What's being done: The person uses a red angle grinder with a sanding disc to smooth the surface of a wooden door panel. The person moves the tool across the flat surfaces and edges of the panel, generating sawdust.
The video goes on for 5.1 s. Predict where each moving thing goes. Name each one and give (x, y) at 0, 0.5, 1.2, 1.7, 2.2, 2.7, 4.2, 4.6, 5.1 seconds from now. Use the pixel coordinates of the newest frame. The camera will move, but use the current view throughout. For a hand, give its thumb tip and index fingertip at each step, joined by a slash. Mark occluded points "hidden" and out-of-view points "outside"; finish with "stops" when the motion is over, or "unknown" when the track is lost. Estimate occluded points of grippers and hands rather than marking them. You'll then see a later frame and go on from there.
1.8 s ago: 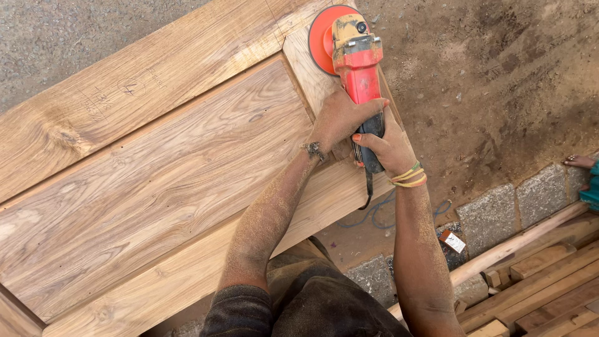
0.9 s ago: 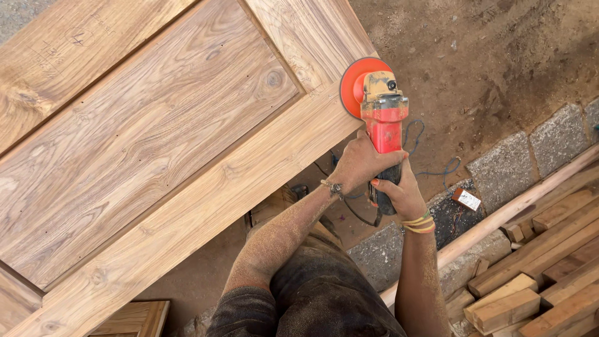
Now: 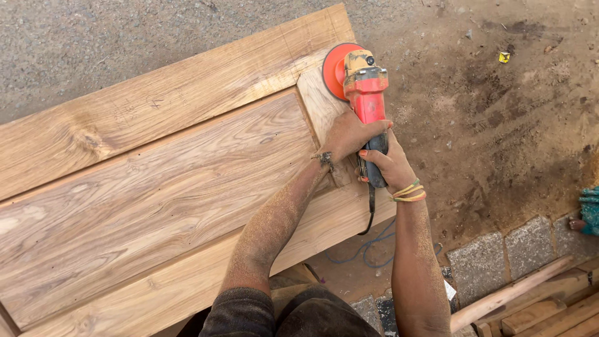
red angle grinder with sanding disc: (367, 98) (387, 164) (406, 240) (355, 115) (363, 172) (390, 236) (417, 313) (405, 234) (375, 88)
left hand: (389, 124)/(372, 123) (404, 192)/(386, 181) (416, 278)/(393, 248) (376, 142)/(362, 128) (383, 199)/(367, 188) (402, 269)/(382, 238) outside/(392, 305) (413, 263)/(388, 235) (393, 115)/(370, 111)
right hand: (363, 152)/(369, 126) (377, 216)/(387, 185) (387, 284)/(395, 260) (348, 166)/(351, 147) (355, 224)/(359, 207) (373, 286)/(382, 261) outside/(396, 329) (378, 282)/(402, 248) (367, 142)/(377, 115)

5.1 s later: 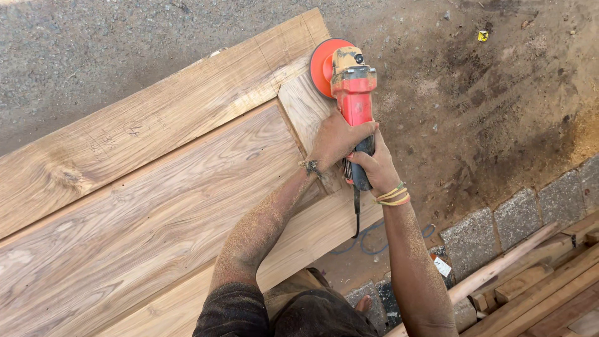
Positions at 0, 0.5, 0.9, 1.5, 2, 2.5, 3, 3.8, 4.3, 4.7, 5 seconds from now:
red angle grinder with sanding disc: (355, 98) (373, 138) (356, 107) (377, 152) (398, 209) (384, 201) (347, 99) (389, 169) (398, 210) (426, 250) (468, 219)
left hand: (375, 125)/(352, 120) (390, 163)/(367, 153) (374, 132)/(357, 130) (396, 179)/(378, 173) (414, 240)/(392, 219) (400, 232)/(380, 215) (367, 122)/(351, 114) (406, 196)/(389, 188) (414, 240)/(395, 225) (432, 286)/(402, 257) (469, 255)/(438, 222)
right hand: (351, 154)/(359, 124) (364, 188)/(372, 161) (352, 159)/(362, 129) (373, 205)/(383, 167) (390, 259)/(401, 225) (373, 249)/(382, 225) (346, 150)/(357, 114) (380, 218)/(392, 186) (388, 259)/(397, 230) (394, 296)/(417, 273) (423, 258)/(440, 232)

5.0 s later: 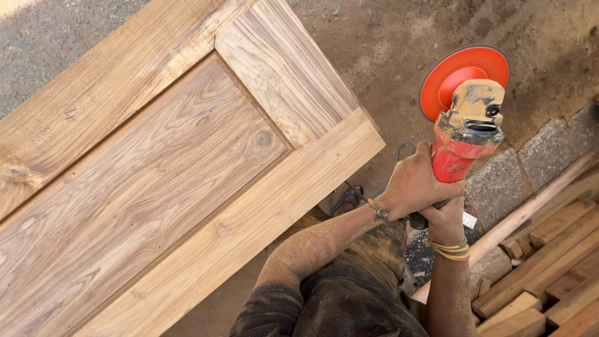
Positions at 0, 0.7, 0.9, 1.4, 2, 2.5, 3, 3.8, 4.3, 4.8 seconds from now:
red angle grinder with sanding disc: (461, 145) (479, 34) (448, 31) outside (365, 21) (369, 34) outside outside outside (357, 55)
left hand: (464, 186)/(428, 156) (518, 52)/(464, 54) (491, 31)/(441, 40) outside outside/(359, 17) outside/(366, 28) outside outside outside (365, 3)/(351, 43)
right hand: (412, 199)/(431, 167) (497, 96)/(485, 43) (490, 76)/(468, 19) outside outside/(362, 6) outside/(363, 20) outside outside outside outside/(346, 39)

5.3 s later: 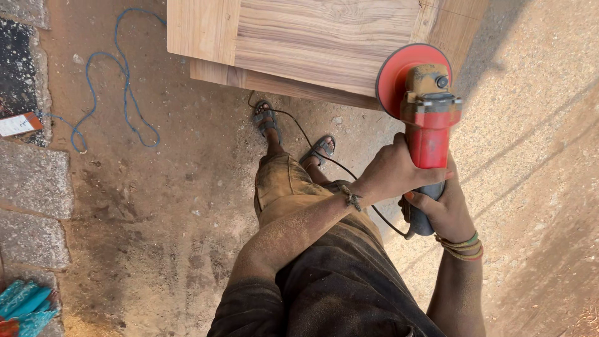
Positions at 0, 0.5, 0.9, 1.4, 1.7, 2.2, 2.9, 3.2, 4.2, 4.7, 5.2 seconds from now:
red angle grinder with sanding disc: (429, 130) (366, 119) (234, 79) (396, 89) (448, 102) (241, 16) (512, 112) (470, 170) (245, 77) (228, 116) (106, 8)
left hand: (447, 176)/(414, 143) (382, 160)/(351, 134) (271, 117)/(258, 100) (414, 138)/(392, 108) (450, 154)/(415, 122) (278, 54)/(274, 54) (508, 164)/(475, 137) (452, 222)/(435, 177) (220, 126)/(239, 86) (168, 138)/(214, 115) outside
right hand: (410, 195)/(428, 148) (348, 184)/(359, 145) (251, 154)/(266, 100) (377, 161)/(390, 133) (407, 160)/(404, 152) (258, 101)/(276, 56) (464, 172)/(467, 157) (412, 219)/(437, 199) (164, 116)/(203, 108) (135, 74)/(179, 97) outside

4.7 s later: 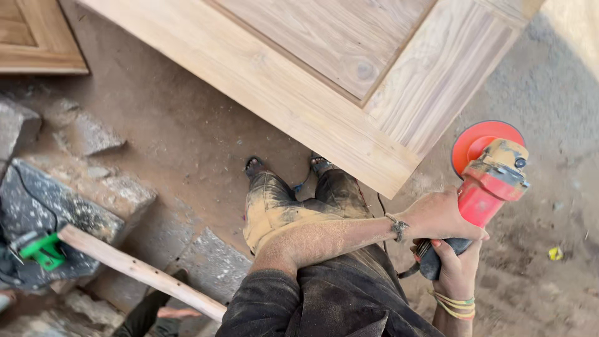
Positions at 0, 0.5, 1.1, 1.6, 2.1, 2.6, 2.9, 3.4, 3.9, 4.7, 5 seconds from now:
red angle grinder with sanding disc: (485, 192) (381, 231) (327, 171) (226, 110) (375, 235) (177, 97) (44, 34) (129, 11) outside outside outside
left hand: (487, 241)/(455, 200) (367, 268)/(361, 230) (322, 210)/(314, 180) (240, 144)/(242, 122) (360, 271)/(360, 234) (175, 132)/(181, 116) (63, 69)/(75, 53) (110, 44)/(123, 26) outside outside outside
right hand: (438, 237)/(453, 218) (330, 260)/(353, 248) (288, 214)/(323, 191) (210, 170)/(254, 130) (326, 259)/(345, 246) (146, 150)/(187, 117) (41, 105)/(86, 62) (114, 82)/(149, 51) outside outside outside

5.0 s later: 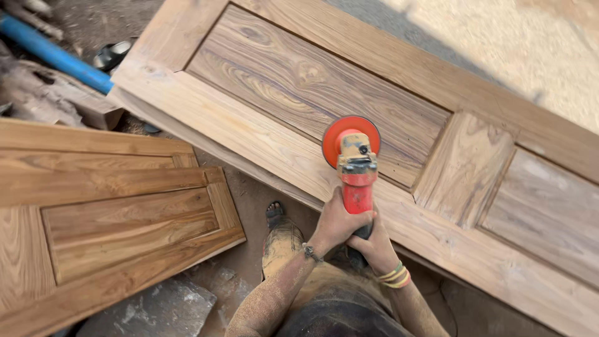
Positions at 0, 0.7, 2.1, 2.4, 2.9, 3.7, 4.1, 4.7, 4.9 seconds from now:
red angle grinder with sanding disc: (358, 186) (206, 106) (209, 113) (235, 129) (288, 159) (387, 221) (386, 228) (367, 215) (361, 206)
left hand: (373, 212)/(351, 192) (217, 128)/(215, 116) (208, 128)/(213, 130) (238, 148)/(237, 146) (292, 183)/(286, 172) (389, 250)/(381, 234) (386, 257)/(379, 242) (370, 244)/(355, 220) (367, 236)/(357, 215)
right hand: (345, 237)/(358, 197) (192, 147)/(225, 117) (191, 151)/(216, 126) (214, 168)/(242, 138) (264, 198)/(294, 173) (356, 256)/(387, 237) (355, 259)/(384, 238) (338, 248)/(366, 227) (332, 245)/(369, 213)

